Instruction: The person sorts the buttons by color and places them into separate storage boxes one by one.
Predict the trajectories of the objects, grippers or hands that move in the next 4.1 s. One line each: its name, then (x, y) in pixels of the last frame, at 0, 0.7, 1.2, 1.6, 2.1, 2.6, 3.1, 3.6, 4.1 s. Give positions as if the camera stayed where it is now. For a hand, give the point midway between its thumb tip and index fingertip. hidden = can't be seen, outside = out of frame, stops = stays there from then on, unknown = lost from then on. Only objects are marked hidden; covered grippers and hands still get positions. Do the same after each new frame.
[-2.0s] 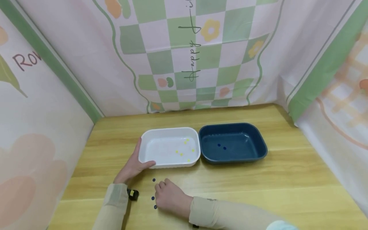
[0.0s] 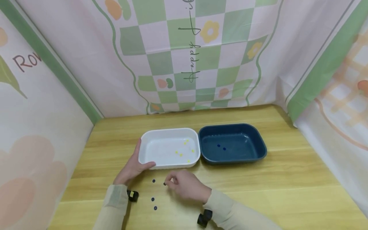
dark blue button: (165, 184) (179, 160) (199, 145) (215, 140) (222, 139) (225, 138) (229, 137) (237, 147) (237, 147)
right hand: (173, 183) (191, 161) (209, 146) (223, 141) (231, 139) (235, 137) (237, 138) (239, 138) (220, 142)

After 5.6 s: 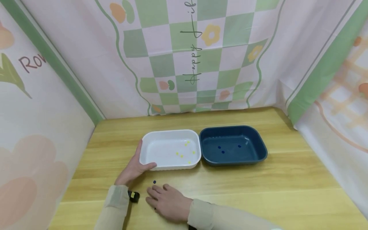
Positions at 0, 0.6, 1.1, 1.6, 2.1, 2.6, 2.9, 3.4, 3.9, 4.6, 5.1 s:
dark blue button: hidden hidden hidden hidden hidden hidden (166, 190) (177, 166) (187, 158) (197, 153) (212, 147)
right hand: (158, 204) (166, 202) (169, 197) (167, 200) (167, 199) (172, 196) (176, 190) (186, 168) (197, 161) (207, 155) (220, 148)

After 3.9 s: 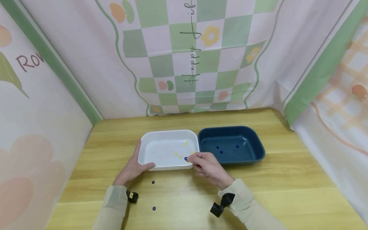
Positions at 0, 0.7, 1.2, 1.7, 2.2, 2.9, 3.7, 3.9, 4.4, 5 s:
dark blue button: (186, 158) (196, 153) (211, 147) (224, 143) (232, 141) (239, 140) (230, 153) stops
right hand: (196, 161) (206, 155) (219, 148) (233, 145) (242, 142) (247, 141) (233, 147) (207, 166) (159, 206) (158, 205)

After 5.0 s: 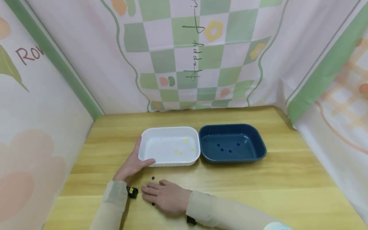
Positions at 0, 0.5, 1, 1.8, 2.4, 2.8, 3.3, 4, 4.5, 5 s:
dark blue button: (153, 178) (153, 178) (153, 178) hidden hidden hidden hidden hidden hidden (174, 172)
right hand: (157, 200) (162, 193) (161, 191) (161, 182) (171, 182) (174, 183) (174, 183) (174, 183) (175, 187) (183, 172)

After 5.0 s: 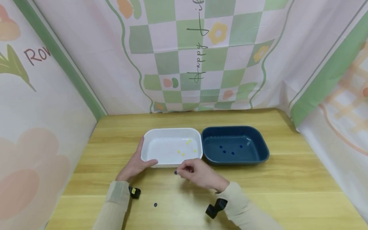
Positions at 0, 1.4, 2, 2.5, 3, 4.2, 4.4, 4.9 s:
dark blue button: (176, 172) (231, 137) (238, 137) (242, 138) (236, 158) hidden hidden hidden
right hand: (185, 173) (240, 141) (247, 140) (251, 140) (251, 139) (169, 205) (181, 196) (191, 187)

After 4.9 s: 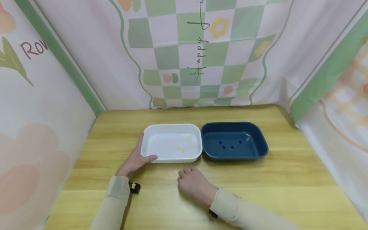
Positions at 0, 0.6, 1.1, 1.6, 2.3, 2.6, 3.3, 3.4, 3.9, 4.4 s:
dark blue button: hidden hidden (183, 175) (219, 136) (233, 134) (236, 134) (239, 135) (230, 149) stops
right hand: (191, 183) (191, 184) (193, 175) (226, 138) (241, 134) (243, 134) (248, 134) (248, 134) (252, 136) (262, 143)

